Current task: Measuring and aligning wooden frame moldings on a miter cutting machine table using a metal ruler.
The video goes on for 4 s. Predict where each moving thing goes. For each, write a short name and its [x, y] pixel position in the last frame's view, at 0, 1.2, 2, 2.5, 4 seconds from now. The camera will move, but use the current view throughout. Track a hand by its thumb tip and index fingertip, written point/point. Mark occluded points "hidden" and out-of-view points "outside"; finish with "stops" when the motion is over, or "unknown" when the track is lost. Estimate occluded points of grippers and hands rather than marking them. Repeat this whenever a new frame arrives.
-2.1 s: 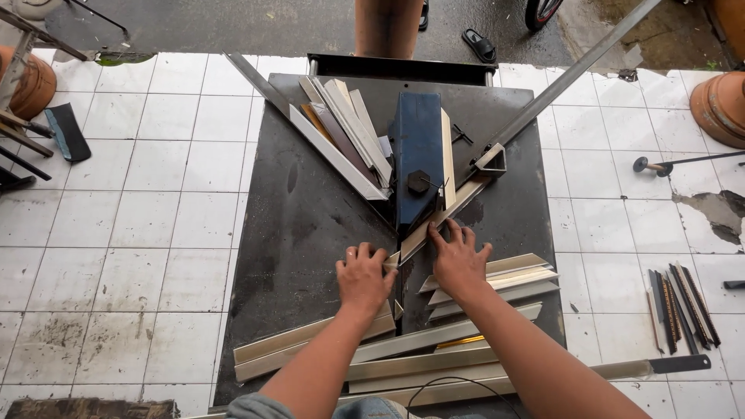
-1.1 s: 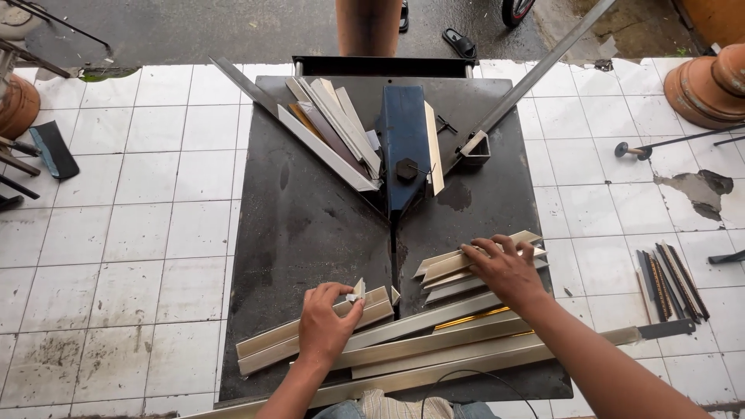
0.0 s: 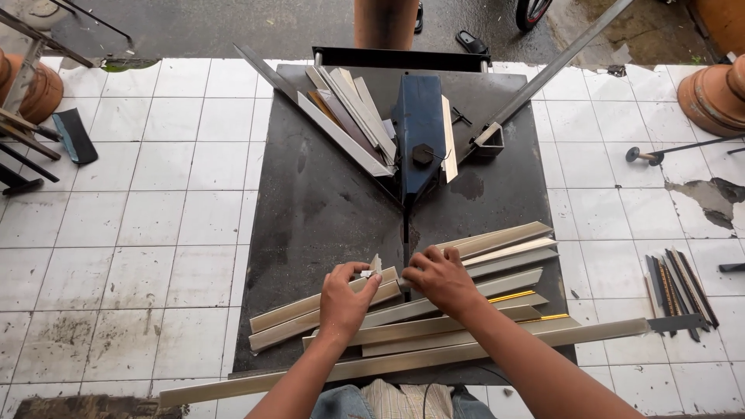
small molding offcut: [372, 267] [536, 281] hidden hidden hidden
small triangular molding offcut: [404, 283] [537, 287] hidden hidden hidden
left hand: [378, 276]/[368, 268] [497, 254]/[482, 291] [558, 233]/[559, 239] [505, 249]/[499, 233] [441, 258]/[443, 283]
right hand: [408, 282]/[411, 279] [539, 256]/[531, 263] [557, 191]/[549, 193] [584, 196]/[582, 192] [543, 257]/[520, 245]

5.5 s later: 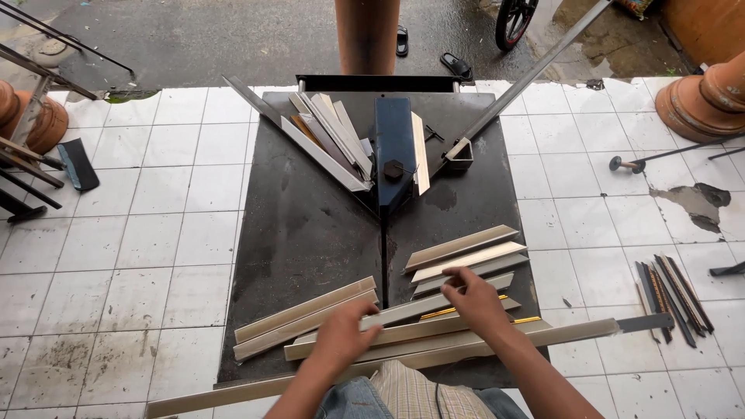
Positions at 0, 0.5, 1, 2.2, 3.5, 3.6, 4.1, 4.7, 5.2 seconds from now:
medium-length cream and gray molding: [402, 333] [369, 322] [352, 300] [380, 329] [329, 290] [333, 289] [369, 277] [362, 259] [333, 284]
left hand: [378, 328]/[377, 313] [361, 336]/[369, 325] [368, 313]/[344, 310] [371, 343]/[378, 323] [336, 303]/[341, 288] [338, 303]/[341, 288] [366, 283]/[371, 285] [381, 259]/[374, 266] [302, 277]/[311, 277]
right hand: [443, 288]/[443, 275] [452, 321]/[447, 308] [443, 307]/[458, 298] [457, 350]/[453, 331] [455, 296]/[449, 279] [461, 287]/[456, 278] [464, 274]/[455, 258] [524, 239]/[480, 226] [423, 322]/[416, 305]

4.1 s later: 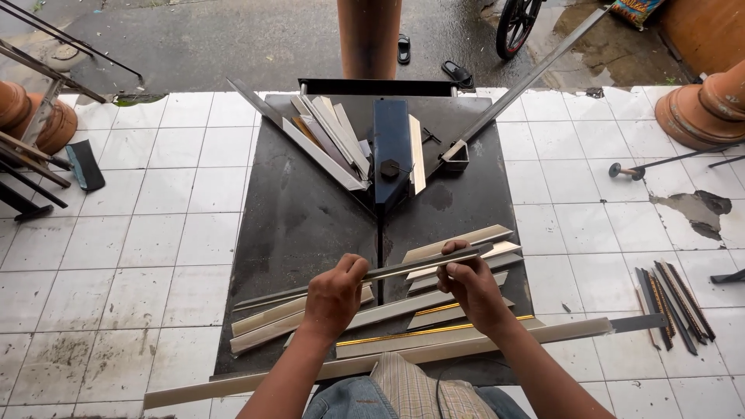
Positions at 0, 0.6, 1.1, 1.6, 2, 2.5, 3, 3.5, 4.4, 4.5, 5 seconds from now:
medium-length cream and gray molding: [363, 276] [357, 259] [326, 283] [326, 341] [321, 348] [335, 376] [335, 385] [317, 345] [333, 321] [333, 327] [339, 342]
very long cream molding: [382, 362] [382, 362] [382, 362] [381, 359] [377, 344] [373, 350] stops
long steel ruler: [441, 350] [441, 350] [441, 350] [441, 350] [441, 350] [441, 355] [435, 380] [443, 329] [433, 340] [432, 341] [445, 348]
left hand: [357, 276]/[360, 278] [369, 250]/[364, 258] [294, 269]/[303, 271] [278, 332]/[295, 333] [268, 342]/[290, 343] [284, 372]/[306, 366] [284, 374]/[303, 373] [267, 333]/[299, 333] [272, 293]/[309, 302] [271, 302]/[308, 308] [273, 320]/[314, 323]
right hand: [450, 266]/[443, 252] [509, 233]/[467, 220] [411, 314]/[405, 298] [427, 362]/[401, 323] [425, 350]/[419, 323] [427, 380]/[416, 345] [426, 397]/[410, 363] [405, 329]/[424, 329] [440, 307]/[441, 295] [442, 311]/[442, 294] [449, 316]/[448, 305]

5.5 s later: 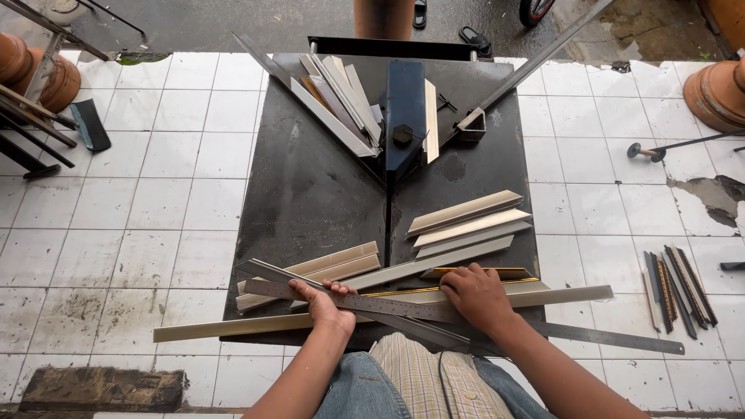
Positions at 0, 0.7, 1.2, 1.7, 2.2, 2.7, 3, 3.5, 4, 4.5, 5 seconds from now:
medium-length cream and gray molding: [353, 304] [356, 306] [366, 266] [372, 235] [390, 234] stops
long steel ruler: [460, 315] [466, 317] [442, 290] [460, 266] [485, 256] [490, 249] [477, 248] stops
black pen: hidden [431, 292] [443, 246] [448, 257] [481, 239] [485, 237] [486, 240] [489, 239] [493, 239] stops
left hand: [289, 280]/[328, 283] [291, 283]/[331, 286] [292, 241]/[342, 240] [301, 209]/[345, 208] [306, 207]/[320, 205] [282, 226]/[319, 216] [283, 222]/[322, 211] [280, 224]/[327, 211] [284, 228]/[331, 216] stops
right hand: [443, 286]/[445, 284] [440, 290]/[446, 287] [440, 249]/[426, 251] [417, 255]/[436, 280] [451, 249]/[477, 262] [451, 243]/[477, 254] [452, 243]/[479, 257] [455, 241]/[483, 256] stops

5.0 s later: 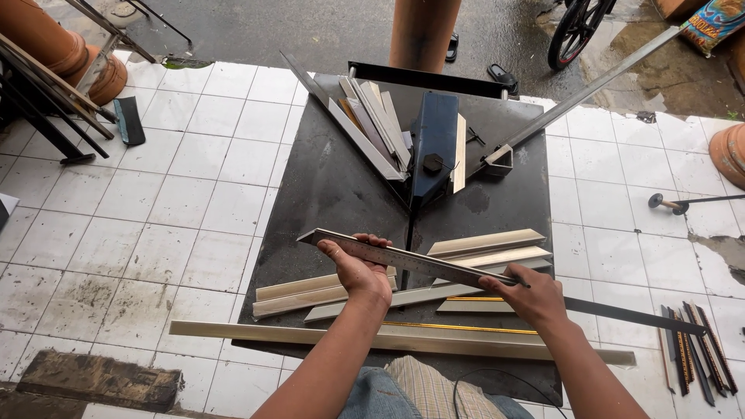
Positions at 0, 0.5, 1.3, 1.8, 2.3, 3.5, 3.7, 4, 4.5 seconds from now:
medium-length cream and gray molding: [419, 263] [419, 261] [418, 253] [421, 247] [429, 246] [434, 250] [434, 249] [434, 248] [417, 246]
long steel ruler: [504, 285] [504, 287] [520, 281] [524, 280] [526, 279] [532, 285] [532, 284] [531, 285] [520, 274]
black pen: [518, 279] [517, 280] [505, 252] [496, 231] [449, 206] [450, 209] [452, 209] [450, 210] [480, 247]
left hand: [316, 247]/[363, 238] [314, 241]/[363, 234] [319, 223]/[346, 226] [320, 216]/[346, 219] [323, 214]/[350, 217] [324, 215]/[354, 218] [324, 214]/[354, 218] [325, 214]/[354, 218] [311, 217]/[339, 220]
right hand: [483, 275]/[504, 290] [483, 276]/[502, 290] [471, 266]/[499, 282] [485, 214]/[466, 207] [425, 209]/[423, 226] [424, 215]/[426, 233] [423, 214]/[425, 233] [421, 215]/[422, 233] [465, 248]/[468, 254]

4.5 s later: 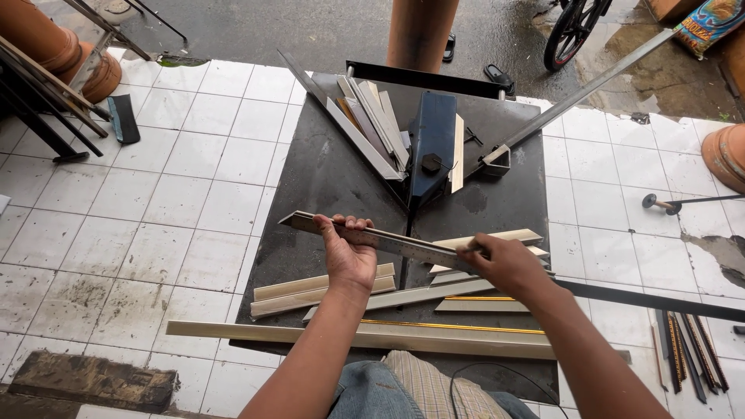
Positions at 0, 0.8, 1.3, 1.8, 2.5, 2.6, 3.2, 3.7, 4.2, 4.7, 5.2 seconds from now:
medium-length cream and gray molding: [417, 248] [400, 272] [369, 324] [357, 348] [356, 323] [352, 316] [338, 240] [453, 282] [418, 282] [392, 254] [394, 240]
long steel ruler: [519, 276] [513, 302] [484, 349] [472, 364] [471, 369] [462, 369] [452, 367] stops
black pen: [480, 249] [470, 287] [425, 344] [426, 354] [423, 341] [422, 340] [408, 323] hidden hidden hidden hidden
left hand: [311, 218]/[339, 221] [367, 240]/[376, 255] [378, 323]/[380, 332] [360, 347]/[355, 354] [334, 355]/[342, 365] [322, 350]/[336, 360] [382, 278]/[372, 260] [419, 308]/[408, 295] [369, 289]/[379, 288] [351, 272]/[365, 262] [368, 248]/[372, 244]
right hand: [465, 250]/[468, 255] [448, 283]/[463, 294] [409, 344]/[427, 331] [414, 378]/[414, 344] [415, 345]/[413, 324] [412, 345]/[410, 323] [389, 312]/[395, 295] [469, 327]/[485, 320] [475, 306]/[470, 303] [443, 261]/[447, 249] [462, 253]/[458, 240]

